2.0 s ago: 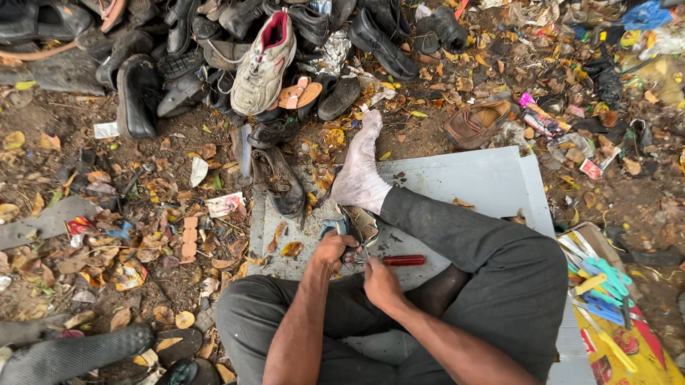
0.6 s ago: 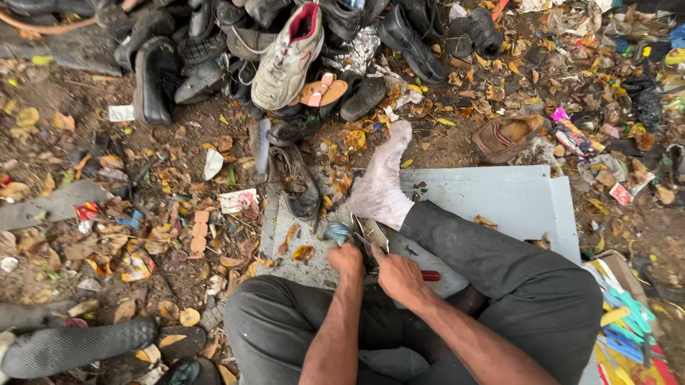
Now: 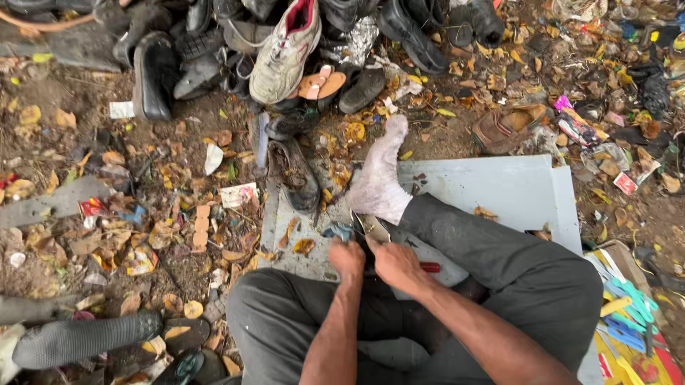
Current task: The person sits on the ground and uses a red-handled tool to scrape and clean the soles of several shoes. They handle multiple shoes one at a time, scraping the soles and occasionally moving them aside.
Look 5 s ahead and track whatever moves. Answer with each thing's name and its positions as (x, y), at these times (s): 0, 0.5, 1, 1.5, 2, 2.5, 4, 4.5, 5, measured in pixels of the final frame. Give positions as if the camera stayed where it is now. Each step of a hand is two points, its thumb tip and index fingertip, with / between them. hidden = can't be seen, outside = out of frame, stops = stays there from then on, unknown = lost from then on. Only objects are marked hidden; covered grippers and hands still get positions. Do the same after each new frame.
red-handled knife: (361, 228) (364, 240) (371, 263) (378, 269) (419, 269) (397, 246) (384, 236) (372, 229) (373, 228)
worn shoe with blue-grey upper: (362, 230) (362, 236) (364, 244) (365, 247) (368, 248) (366, 235) (360, 231) outside hidden
left hand: (352, 243)/(347, 244) (351, 252)/(346, 254) (357, 264)/(353, 265) (366, 279)/(364, 276) (347, 274)/(339, 275) (372, 243)/(352, 228) (360, 244)/(364, 243) (142, 231)/(142, 230) (268, 185)/(272, 164)
right hand: (384, 258)/(370, 238) (381, 263)/(371, 250) (399, 274)/(381, 257) (412, 286)/(393, 265) (446, 285)/(435, 271) (410, 256)/(403, 246) (396, 252)/(394, 238) (385, 246)/(381, 228) (386, 241)/(383, 226)

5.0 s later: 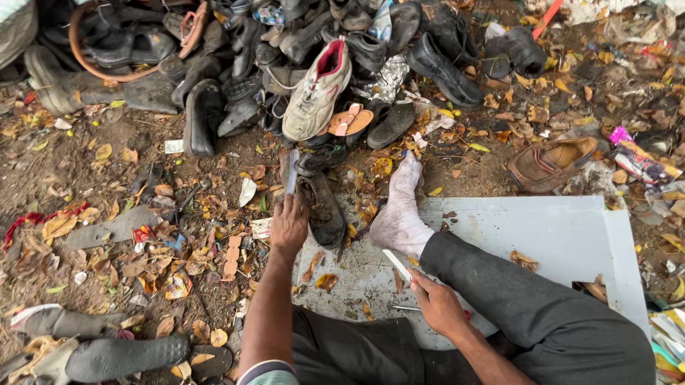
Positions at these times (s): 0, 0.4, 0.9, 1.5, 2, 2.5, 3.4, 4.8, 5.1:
red-handled knife: (400, 268) (400, 259) (420, 282) (411, 292) (376, 241) (380, 246) (383, 269) (401, 313) (399, 322)
muddy dark brown shoe: (321, 209) (341, 233) (349, 254) (365, 257) (365, 240) (371, 235) (378, 237) (390, 251) (388, 253)
left hand: (300, 216)/(305, 196) (339, 250)/(329, 235) (346, 271)/(343, 242) (368, 259)/(363, 257) (365, 255)/(360, 256) (363, 258)/(359, 258) (366, 252)/(364, 252) (390, 260)/(386, 257) (388, 257)/(384, 252)
right hand: (414, 284)/(411, 267) (413, 277)/(409, 258) (433, 306)/(429, 282) (421, 303)/(422, 294) (387, 256)/(386, 246) (395, 271)/(392, 255) (384, 274)/(388, 283) (406, 315)/(406, 316) (400, 327)/(398, 331)

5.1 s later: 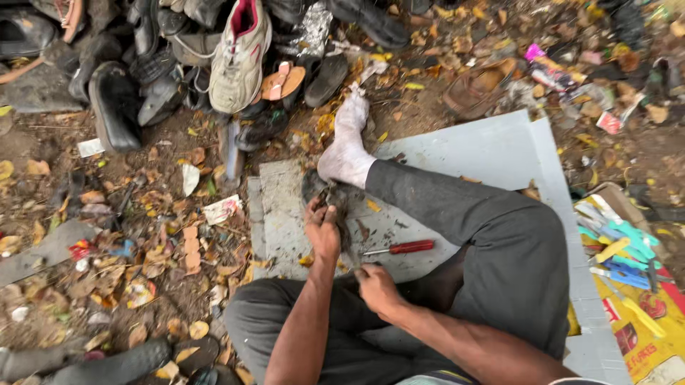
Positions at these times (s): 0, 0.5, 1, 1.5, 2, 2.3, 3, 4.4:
red-handled knife: (354, 260) (378, 260) (401, 260) (396, 226) (387, 244) (382, 235) (357, 205) (350, 251)
muddy dark brown shoe: (324, 198) (348, 193) (346, 191) (343, 192) (342, 192) (337, 193) (329, 195) (326, 206)
left hand: (334, 206)/(330, 202) (367, 185)/(365, 184) (396, 228)/(370, 200) (377, 203)/(374, 193) (378, 197)/(373, 194) (375, 194)/(369, 193) (349, 187)/(340, 188) (323, 188)/(321, 198)
right hand: (355, 264)/(355, 268) (367, 268)/(359, 272) (405, 263)/(404, 259) (403, 239)/(400, 242) (385, 240)/(386, 243) (382, 234)/(384, 241) (362, 208)/(362, 207) (360, 265)/(359, 262)

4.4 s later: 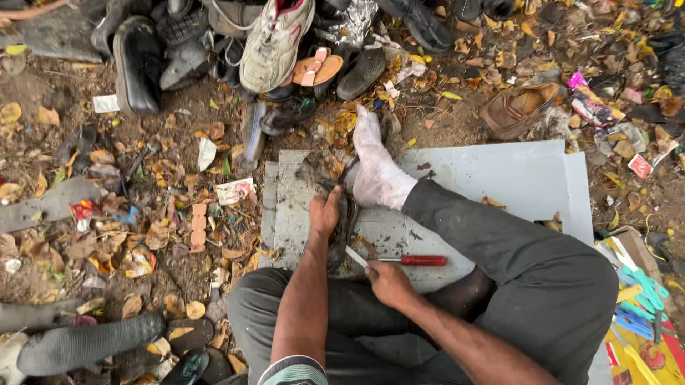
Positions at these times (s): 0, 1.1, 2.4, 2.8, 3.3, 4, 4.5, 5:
red-handled knife: (359, 259) (368, 230) (370, 272) (370, 270) (370, 256) (369, 246) (386, 230) (385, 223)
muddy dark brown shoe: (338, 209) (338, 213) (344, 216) (350, 218) (351, 212) (357, 209) (367, 214) (363, 211)
left hand: (338, 189)/(333, 199) (334, 233)/(330, 224) (347, 230)/(343, 224) (349, 229)/(349, 220) (354, 227)/(353, 222) (352, 227)/(353, 222) (376, 238)/(370, 228) (370, 220)/(362, 214)
right hand: (368, 275)/(366, 272) (375, 239)/(373, 245) (369, 278)/(367, 284) (366, 277)/(365, 287) (368, 271)/(362, 272) (366, 252)/(366, 252) (393, 236)/(392, 236) (387, 232)/(387, 230)

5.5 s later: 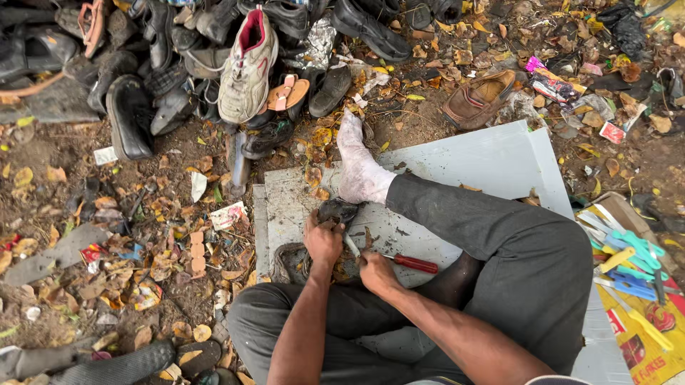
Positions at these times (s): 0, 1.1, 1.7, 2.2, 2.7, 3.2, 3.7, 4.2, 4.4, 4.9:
red-handled knife: (353, 247) (380, 231) (351, 247) (340, 242) (368, 237) (365, 235) (362, 241) (379, 212) (473, 177) (463, 215)
muddy dark brown shoe: (333, 218) (327, 223) (316, 242) (316, 242) (318, 240) (296, 230) (219, 222) (283, 219) (356, 227) (369, 238)
left hand: (343, 226)/(335, 224) (331, 225)/(314, 212) (240, 221)/(244, 218) (71, 301)/(76, 296) (316, 255)/(303, 250) (283, 234)/(283, 240) (210, 231)/(215, 227) (282, 226)/(282, 224) (355, 230)/(352, 228) (358, 261)/(346, 249)
right hand: (362, 258)/(362, 257) (389, 244)/(392, 245) (358, 261)/(361, 266) (343, 257)/(346, 255) (371, 254)/(376, 245) (369, 254)/(372, 250) (366, 258)/(369, 253) (380, 234)/(383, 227) (467, 211)/(469, 197) (462, 245)/(461, 233)

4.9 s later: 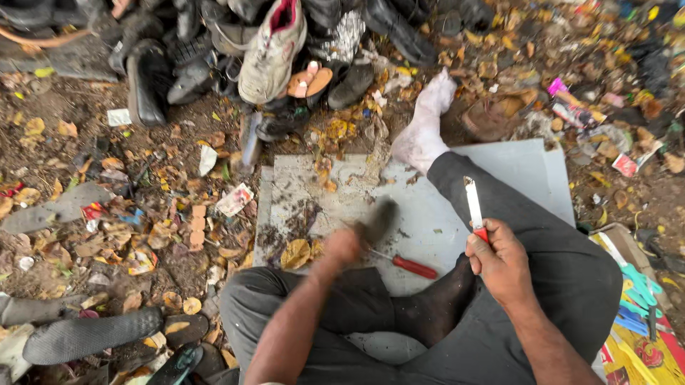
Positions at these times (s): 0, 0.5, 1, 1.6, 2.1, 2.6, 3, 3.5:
red-handled knife: (474, 209) (454, 214) (453, 209) (441, 210) (457, 223) (442, 223) (440, 221) (421, 211)
muddy dark brown shoe: (375, 225) (418, 222) (293, 157) (123, 217) (352, 221) (243, 168) (212, 193) (230, 226)
left hand: (360, 246)/(350, 233) (400, 236)/(401, 220) (298, 180)/(291, 184) (175, 217)/(167, 222) (356, 228)/(348, 230) (247, 206)/(239, 205) (211, 205)/(202, 203) (229, 242)/(217, 241)
right hand: (470, 238)/(470, 227) (455, 241)/(456, 231) (453, 233)/(454, 222) (443, 232)/(444, 220) (457, 248)/(459, 234) (445, 248)/(445, 235) (443, 243)/(445, 231) (427, 236)/(429, 222)

